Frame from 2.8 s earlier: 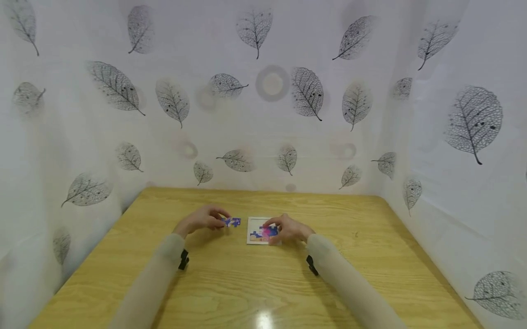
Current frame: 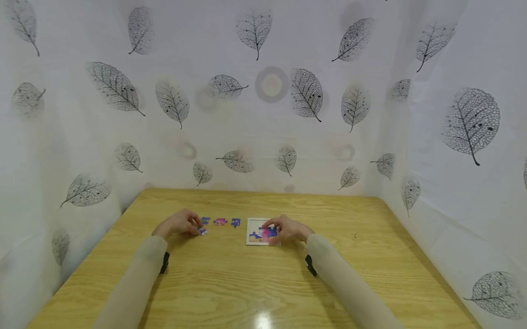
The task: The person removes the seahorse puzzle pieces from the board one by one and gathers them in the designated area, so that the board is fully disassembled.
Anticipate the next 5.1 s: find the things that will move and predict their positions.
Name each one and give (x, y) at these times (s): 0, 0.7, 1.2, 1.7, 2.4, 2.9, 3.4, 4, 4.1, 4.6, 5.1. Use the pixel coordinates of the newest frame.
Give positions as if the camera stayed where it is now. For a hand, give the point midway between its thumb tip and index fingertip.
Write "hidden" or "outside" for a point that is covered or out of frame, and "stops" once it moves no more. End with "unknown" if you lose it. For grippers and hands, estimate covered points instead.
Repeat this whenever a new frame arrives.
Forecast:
left hand: (200, 232) (200, 231) (206, 228) (223, 226) (248, 227) (259, 229) stops

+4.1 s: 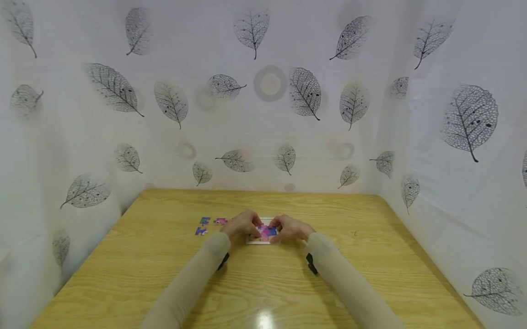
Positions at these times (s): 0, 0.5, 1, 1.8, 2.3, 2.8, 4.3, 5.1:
pink puzzle piece: (264, 231) (264, 230) (262, 227) (260, 226) (254, 226) (244, 225) (217, 232) (217, 233)
left hand: (261, 232) (263, 229) (262, 229) (261, 225) (255, 223) (244, 223) (218, 230) (218, 232)

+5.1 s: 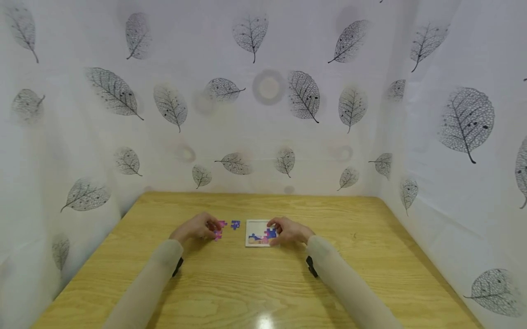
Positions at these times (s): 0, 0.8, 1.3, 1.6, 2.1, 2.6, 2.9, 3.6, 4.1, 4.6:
left hand: (218, 234) (221, 229) (232, 220) (241, 221) (257, 226) (266, 234) (268, 235) (269, 235) stops

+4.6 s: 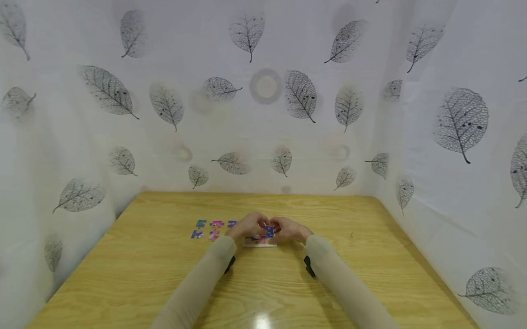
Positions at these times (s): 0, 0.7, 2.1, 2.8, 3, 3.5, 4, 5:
dark blue puzzle piece: (269, 231) (259, 227) (239, 225) (232, 232) (232, 232) (232, 233) (232, 233) hidden
left hand: (267, 232) (258, 227) (237, 224) (230, 232) (230, 233) (230, 234) (231, 233) (249, 236)

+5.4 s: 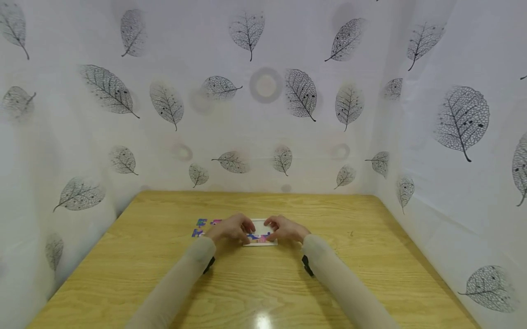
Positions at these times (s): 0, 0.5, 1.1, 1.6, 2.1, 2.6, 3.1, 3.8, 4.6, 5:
blue and orange puzzle piece: (252, 239) (252, 239) (252, 239) (252, 238) (252, 237) (247, 231) (237, 230) (219, 232) (203, 238) (198, 244)
left hand: (251, 238) (252, 239) (252, 240) (252, 240) (253, 239) (250, 232) (240, 230) (221, 232) (205, 238) (198, 243)

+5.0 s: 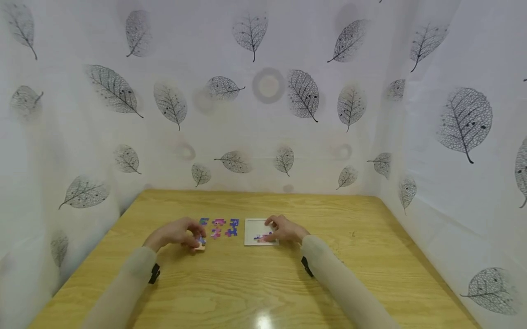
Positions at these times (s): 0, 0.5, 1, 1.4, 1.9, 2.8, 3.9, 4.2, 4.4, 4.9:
left hand: (200, 242) (197, 245) (198, 245) (198, 246) (198, 245) (215, 227) (251, 236) (256, 238) stops

